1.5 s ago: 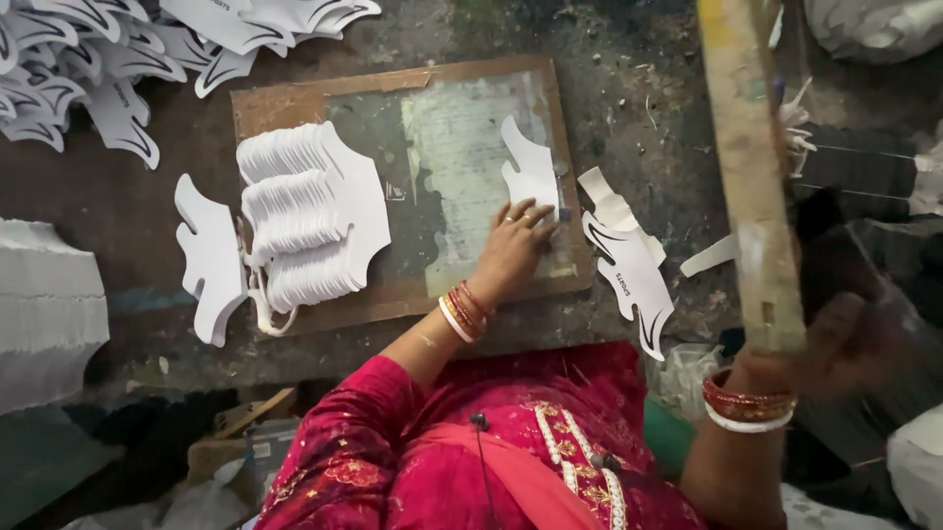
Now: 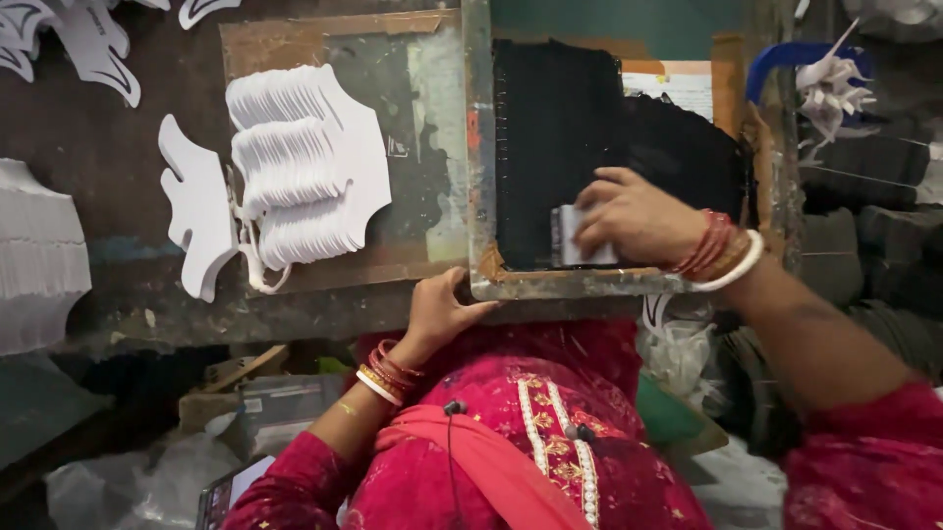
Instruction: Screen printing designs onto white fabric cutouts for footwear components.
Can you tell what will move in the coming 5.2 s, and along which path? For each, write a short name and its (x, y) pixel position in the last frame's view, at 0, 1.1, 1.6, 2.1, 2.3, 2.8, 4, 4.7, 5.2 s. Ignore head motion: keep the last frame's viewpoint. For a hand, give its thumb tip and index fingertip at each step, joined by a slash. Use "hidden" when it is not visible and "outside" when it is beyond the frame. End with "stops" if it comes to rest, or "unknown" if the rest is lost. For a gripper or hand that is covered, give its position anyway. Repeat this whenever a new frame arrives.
wooden screen printing frame: (631, 125) (631, 104) (762, 98) (860, 74) (850, 85) (870, 92) (859, 147) (731, 128) (631, 106)
small white squeegee: (584, 236) (552, 267) hidden hidden hidden hidden hidden hidden (525, 84)
white fabric cutout: hidden hidden (550, 143) outside hidden hidden hidden hidden hidden
white fabric cutout: hidden hidden hidden hidden hidden (409, 129) (541, 93) (547, 145) (547, 145)
left hand: (495, 304)/(470, 286) (505, 307)/(473, 287) (511, 174)/(505, 163) outside (304, 101)/(280, 72) (444, 197)/(440, 178) (545, 166)/(565, 146) (564, 257)/(575, 242) (497, 302)/(471, 293)
right hand: (613, 249)/(584, 255) (575, 283)/(552, 269) (827, 272)/(836, 261) (900, 272)/(929, 267) (890, 275)/(918, 271) (894, 247)/(938, 246) outside (785, 269)/(812, 260) (533, 93)/(524, 78)

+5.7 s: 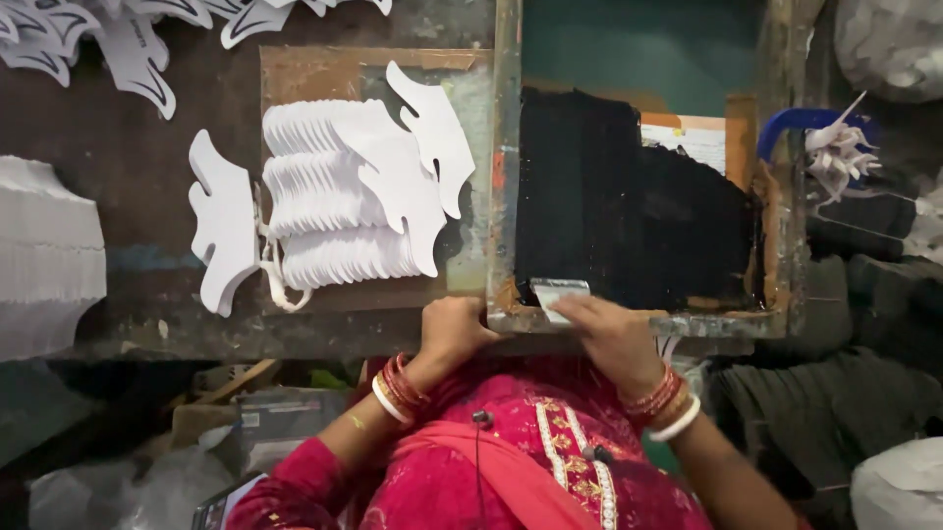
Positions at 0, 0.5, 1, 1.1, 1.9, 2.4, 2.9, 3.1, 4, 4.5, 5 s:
wooden screen printing frame: (648, 155) (773, 173) (871, 188) (861, 185) (864, 208) (660, 176) (654, 172) (647, 164) (682, 179) (840, 157) (832, 180)
small white squeegee: (560, 297) hidden hidden hidden hidden (606, 291) (592, 277) (567, 160) (714, 344) hidden hidden
white fabric cutout: (439, 134) (439, 134) (447, 141) (433, 128) (570, 177) hidden hidden hidden (561, 201) (547, 113) hidden
white fabric cutout: (399, 185) (399, 185) (399, 185) (399, 185) (399, 185) (399, 185) (399, 185) (399, 185) (399, 185) (399, 185) (456, 217)
left hand: (509, 338)/(480, 322) (539, 220)/(530, 210) (440, 115)/(422, 101) (466, 173)/(463, 164) (572, 252)/(588, 227) (512, 309)/(513, 308) (510, 333)/(485, 322) (508, 337)/(481, 324) (567, 372)/(567, 326) (504, 93)/(496, 83) (495, 271)/(510, 243)
right hand: (579, 319)/(560, 300) (839, 338)/(875, 321) (857, 328)/(921, 333) (855, 324)/(918, 325) (932, 365)/outside (638, 317)/(634, 302) (617, 283)/(606, 263) (571, 163)/(565, 149) (690, 328)/(700, 308) (870, 360)/(916, 360) (863, 343)/(903, 356)

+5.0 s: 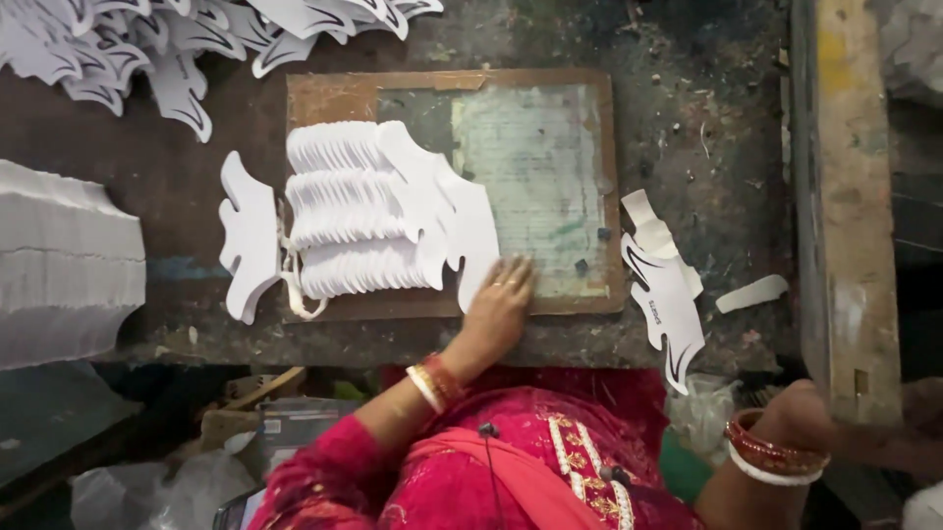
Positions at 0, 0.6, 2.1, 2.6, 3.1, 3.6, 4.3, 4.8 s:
wooden screen printing frame: (843, 199) (856, 224) (849, 223) (655, 158) (645, 162) (669, 173) (834, 216) (825, 219)
small white squeegee: hidden hidden hidden (564, 277) (556, 175) (640, 317) hidden hidden
white fabric cutout: (470, 233) (483, 232) (579, 188) hidden hidden hidden (573, 189) (573, 190)
left hand: (507, 287)/(522, 259) (510, 283)/(506, 265) (578, 251)/(587, 238) (518, 322)/(503, 305) (506, 344)/(480, 332) (557, 371)/(547, 342) (577, 246)/(586, 235) (577, 247)/(583, 239)
right hand: (882, 363)/(924, 376) (874, 401)/outside (931, 369)/outside (585, 300)/(577, 273) (559, 194)/(551, 184) (649, 330)/(645, 319) (894, 376)/outside (913, 380)/outside

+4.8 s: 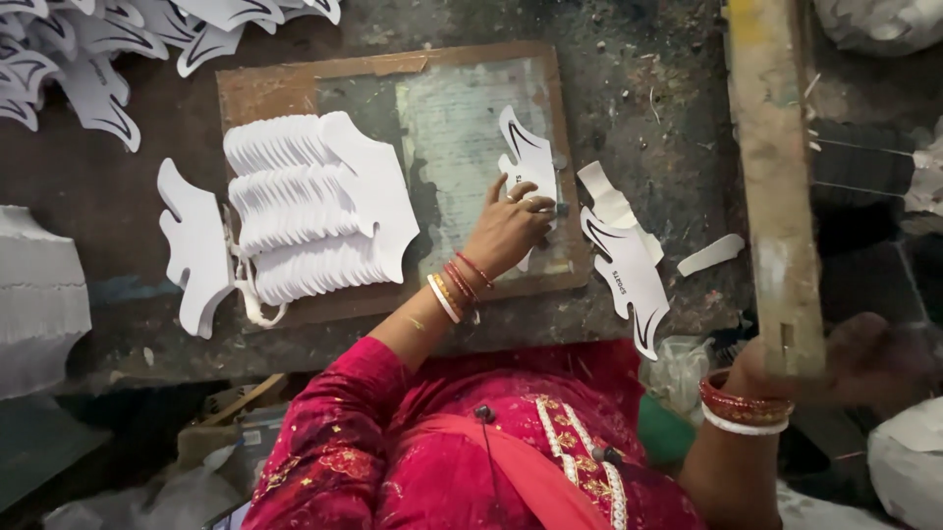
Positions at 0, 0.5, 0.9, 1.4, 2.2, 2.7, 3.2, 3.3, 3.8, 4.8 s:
wooden screen printing frame: (774, 177) (600, 144) (599, 153) (621, 145) (813, 176) (811, 179) (820, 185) (811, 184) (777, 168) (747, 182)
small white squeegee: hidden (549, 230) (525, 136) (618, 279) hidden hidden hidden hidden hidden hidden
white fabric cutout: (377, 187) (377, 187) (377, 187) (377, 187) (377, 187) (499, 204) (528, 169) (526, 171) (531, 176) (524, 167)
left hand: (545, 228)/(550, 220) (496, 333)/(472, 316) (483, 338)/(458, 327) (524, 361)/(526, 323) (352, 58)/(330, 46) (510, 283)/(524, 252) (531, 239)/(553, 219) (536, 241)/(551, 224) (547, 255)/(560, 241) (537, 230)/(544, 213)
right hand: (866, 323)/(902, 323) (565, 251)/(558, 230) (532, 145)/(525, 132) (628, 292)/(632, 275) (875, 308)/(877, 264) (858, 357)/(886, 325) (849, 310)/(907, 334) (872, 329)/(915, 333) (846, 299)/(879, 295) (831, 317)/(858, 319)

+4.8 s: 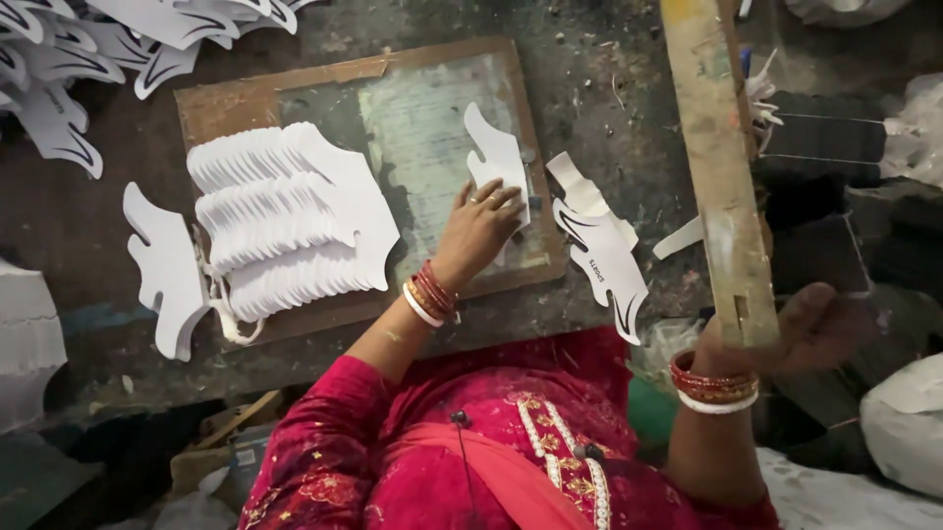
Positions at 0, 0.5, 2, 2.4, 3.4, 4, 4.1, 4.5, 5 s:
wooden screen printing frame: (722, 162) (648, 156) (577, 143) (577, 144) (760, 138) (771, 145) (764, 151) (740, 132) (572, 126)
small white squeegee: hidden (703, 299) (516, 260) (590, 270) hidden hidden hidden hidden (510, 239)
white fabric cutout: (498, 162) (516, 184) hidden hidden hidden hidden hidden hidden hidden
white fabric cutout: hidden hidden (352, 196) (352, 196) (355, 184) (494, 146) (496, 157) stops
left hand: (518, 224)/(523, 206) (520, 301)/(529, 289) (474, 329)/(445, 323) (503, 339)/(499, 308) (396, 231)/(388, 210) (510, 209)/(525, 189) (508, 224)/(527, 204) (518, 229)/(530, 209) (475, 309)/(458, 298)
right hand: (812, 292)/(839, 292) (670, 287)/(685, 274) (536, 272)/(512, 260) (598, 281)/(601, 264) (788, 276)/(836, 282) (796, 278)/(847, 300) (796, 281)/(846, 299) (808, 270)/(854, 267) (532, 256)/(519, 238)

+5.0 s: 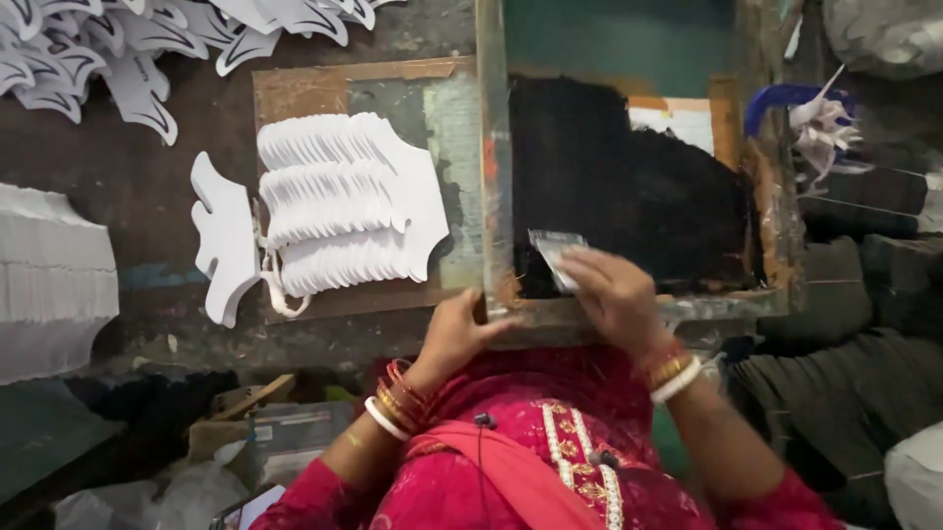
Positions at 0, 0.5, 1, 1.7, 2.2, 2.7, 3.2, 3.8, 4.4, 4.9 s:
wooden screen printing frame: (637, 147) (626, 148) (692, 166) (835, 156) (847, 175) (843, 199) (854, 215) (658, 160) (635, 156) (636, 156)
small white squeegee: (558, 255) (538, 176) (740, 330) hidden hidden hidden hidden (618, 265) (546, 127) (554, 265)
white fabric cutout: hidden hidden (415, 187) (415, 187) (516, 167) (542, 150) (560, 168) hidden hidden hidden
left hand: (510, 319)/(493, 306) (498, 330)/(474, 315) (573, 366)/(585, 321) (367, 87)/(345, 56) (526, 230)/(532, 208) (550, 221)/(561, 196) (567, 245)/(580, 219) (519, 310)/(507, 311) (510, 331)/(478, 324) (504, 332)/(473, 325)
right hand: (579, 274)/(568, 255) (545, 201)/(531, 190) (649, 317)/(654, 292) (855, 292)/(892, 290) (849, 318)/(898, 336) (891, 352)/(942, 364) (862, 324)/(931, 354) (649, 285)/(648, 266) (542, 133)/(548, 123) (569, 277)/(549, 265)

